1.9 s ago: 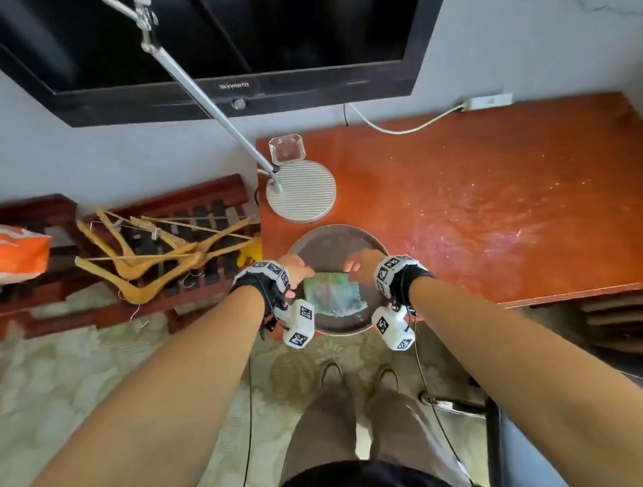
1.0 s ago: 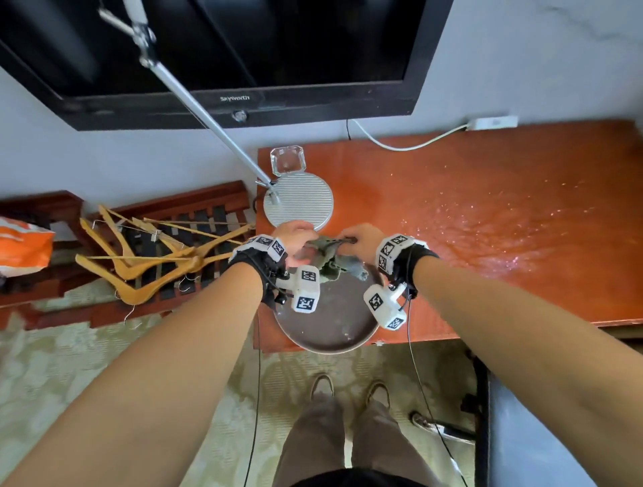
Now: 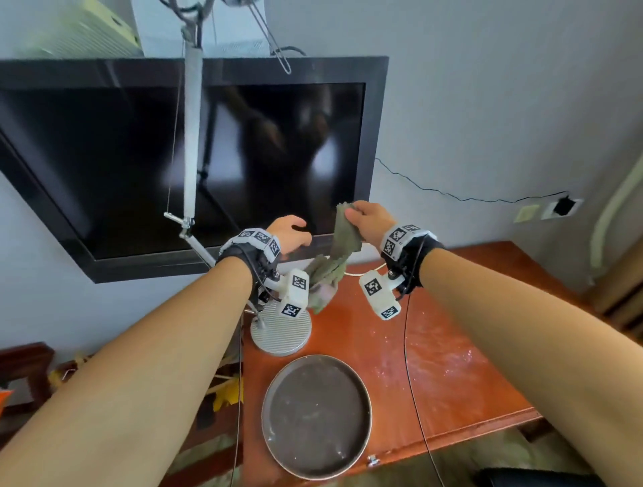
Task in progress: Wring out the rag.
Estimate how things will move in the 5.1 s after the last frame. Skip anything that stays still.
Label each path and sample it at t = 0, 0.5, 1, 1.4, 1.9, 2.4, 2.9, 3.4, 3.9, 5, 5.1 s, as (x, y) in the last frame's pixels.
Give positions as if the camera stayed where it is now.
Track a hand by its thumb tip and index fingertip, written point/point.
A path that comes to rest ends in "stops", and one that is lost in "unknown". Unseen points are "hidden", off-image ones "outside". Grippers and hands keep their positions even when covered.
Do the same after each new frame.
gray-green rag: (336, 256) (343, 245) (346, 226) (339, 229) (340, 221) (341, 195) (350, 186) (375, 181) (433, 202) (554, 243) (561, 252)
left hand: (310, 242)/(308, 225) (345, 219)/(314, 185) (333, 203)/(330, 199) (323, 197)/(307, 186) (321, 211)/(325, 190) (319, 168)/(315, 178) (330, 182)/(333, 179) (344, 181)/(356, 167) (420, 207)/(418, 190) (547, 248)/(534, 242) (538, 253)/(538, 249)
right hand: (347, 211)/(347, 221) (343, 187)/(342, 198) (344, 192)/(356, 177) (352, 201)/(359, 174) (346, 205)/(346, 183) (358, 169)/(358, 178) (353, 187)/(359, 177) (405, 193)/(396, 178) (445, 197)/(453, 181) (555, 240)/(554, 245) (566, 246)/(566, 248)

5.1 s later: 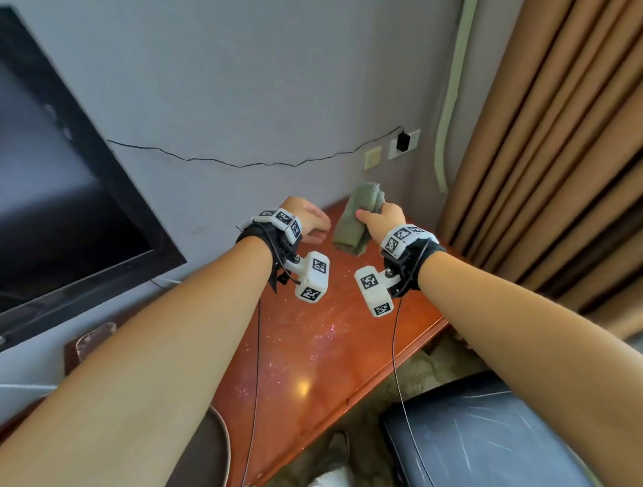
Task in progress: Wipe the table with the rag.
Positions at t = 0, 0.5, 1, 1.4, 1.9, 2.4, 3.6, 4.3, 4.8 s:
gray-green rag: (357, 218) (411, 238) (447, 258) (456, 270) (456, 260) (439, 251) (437, 252) (397, 244) (408, 234)
left hand: (330, 228)/(329, 224) (363, 211)/(366, 214) (398, 227)/(393, 227) (393, 235)/(387, 232) (389, 250)/(377, 234) (383, 249)/(376, 237) (380, 250)/(376, 237) (377, 250)/(376, 238) (367, 236)/(373, 238)
right hand: (357, 210)/(361, 211) (411, 230)/(416, 231) (452, 252)/(451, 250) (463, 260)/(464, 262) (460, 259)/(464, 258) (440, 251)/(441, 245) (441, 257)/(442, 254) (408, 249)/(399, 243) (416, 237)/(411, 231)

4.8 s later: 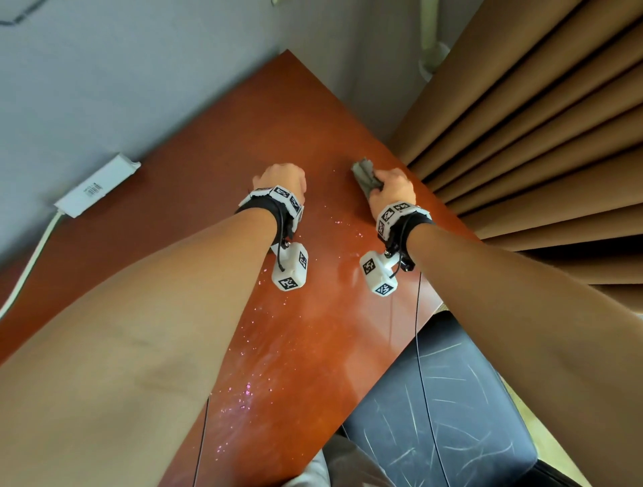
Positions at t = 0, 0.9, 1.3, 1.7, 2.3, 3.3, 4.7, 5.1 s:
gray-green rag: (367, 179) (306, 206) (323, 168) (262, 204) (327, 195) (313, 220) (352, 224) (387, 232)
left hand: (290, 191)/(302, 192) (275, 193)/(280, 169) (229, 220)/(234, 177) (230, 220)/(236, 177) (262, 212)/(269, 183) (261, 236)/(289, 193) (257, 242)/(274, 206) (260, 244)/(279, 210)
right hand: (381, 188)/(373, 171) (321, 204)/(300, 199) (342, 180)/(332, 160) (279, 202)/(255, 198) (345, 199)/(326, 196) (329, 233)/(314, 216) (366, 236)/(353, 224) (392, 252)/(391, 229)

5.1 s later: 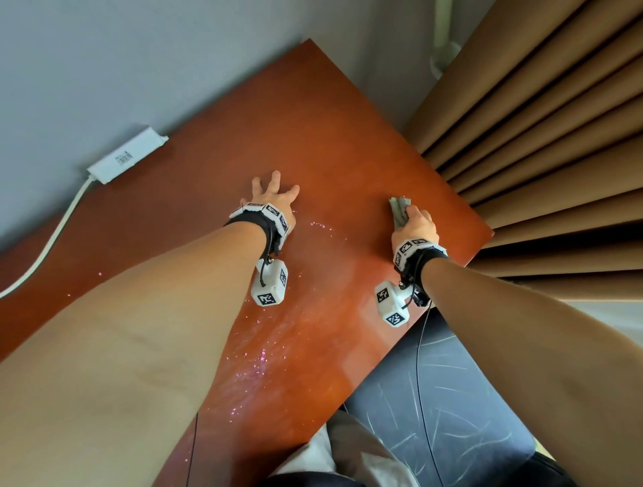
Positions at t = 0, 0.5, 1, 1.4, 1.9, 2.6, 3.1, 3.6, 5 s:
gray-green rag: (400, 213) (341, 207) (318, 207) (344, 199) (283, 212) (291, 193) (266, 228) (274, 187) (340, 221)
left hand: (279, 218)/(297, 187) (262, 220)/(296, 187) (266, 209)/(286, 186) (221, 225)/(237, 189) (215, 230)/(237, 190) (209, 236)/(237, 189) (223, 221)/(232, 191) (207, 222)/(203, 192) (214, 232)/(220, 203)
right hand: (404, 231)/(403, 210) (352, 225)/(345, 209) (326, 223)/(321, 210) (351, 213)/(349, 194) (300, 226)/(286, 208) (308, 207)/(296, 187) (287, 225)/(263, 220) (295, 202)/(281, 181) (350, 237)/(344, 213)

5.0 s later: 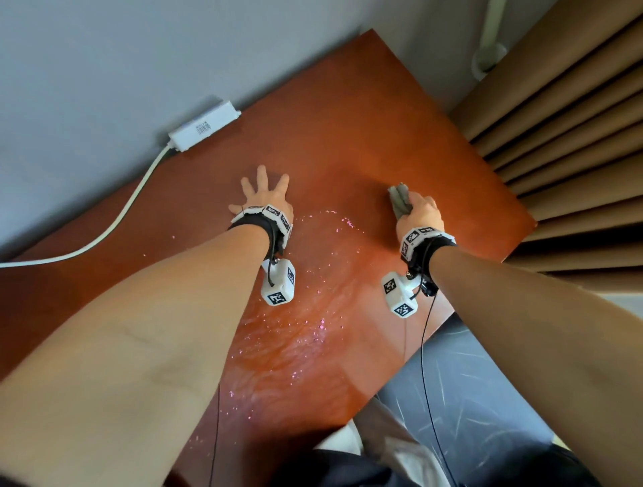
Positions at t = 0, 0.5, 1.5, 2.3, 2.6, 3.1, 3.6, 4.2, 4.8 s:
gray-green rag: (400, 202) (375, 211) (350, 192) (306, 231) (314, 216) (321, 188) (290, 237) (380, 216) (321, 241)
left hand: (280, 204)/(286, 178) (267, 220)/(284, 181) (261, 232)/(278, 186) (265, 229)/(285, 182) (259, 222)/(283, 182) (238, 226)/(250, 194) (238, 244)/(254, 195) (251, 244)/(279, 199) (255, 245)/(278, 199)
right hand: (411, 216)/(404, 194) (384, 226)/(378, 205) (369, 210)/(355, 186) (324, 225)/(300, 227) (334, 218)/(308, 212) (340, 202)/(325, 181) (303, 234)/(285, 230) (394, 234)/(386, 214) (334, 247)/(322, 232)

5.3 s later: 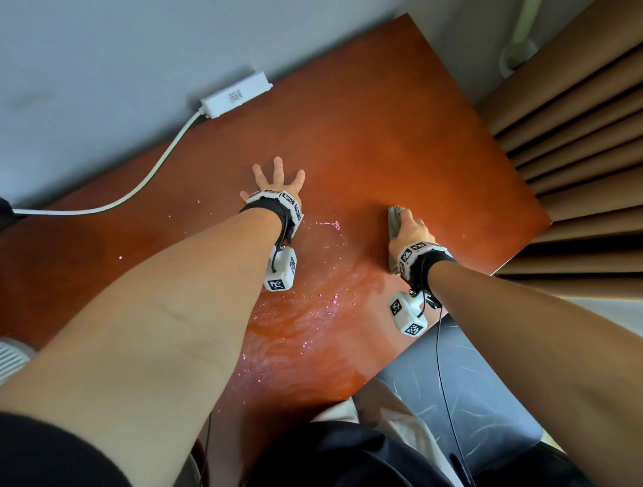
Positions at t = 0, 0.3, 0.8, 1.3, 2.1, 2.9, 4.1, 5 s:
gray-green rag: (394, 234) (365, 223) (320, 213) (336, 194) (309, 213) (230, 203) (161, 233) (166, 294)
left hand: (279, 218)/(303, 173) (278, 216)/(303, 173) (277, 217)/(302, 174) (270, 210)/(286, 174) (266, 200)/(267, 187) (139, 263)/(126, 245) (136, 305)/(94, 265) (127, 298)/(92, 265)
right hand: (398, 241)/(400, 219) (369, 237)/(369, 210) (328, 224)/(321, 205) (352, 205)/(339, 186) (330, 214)/(304, 207) (244, 206)/(231, 204) (174, 228)/(158, 228) (173, 270)/(156, 295)

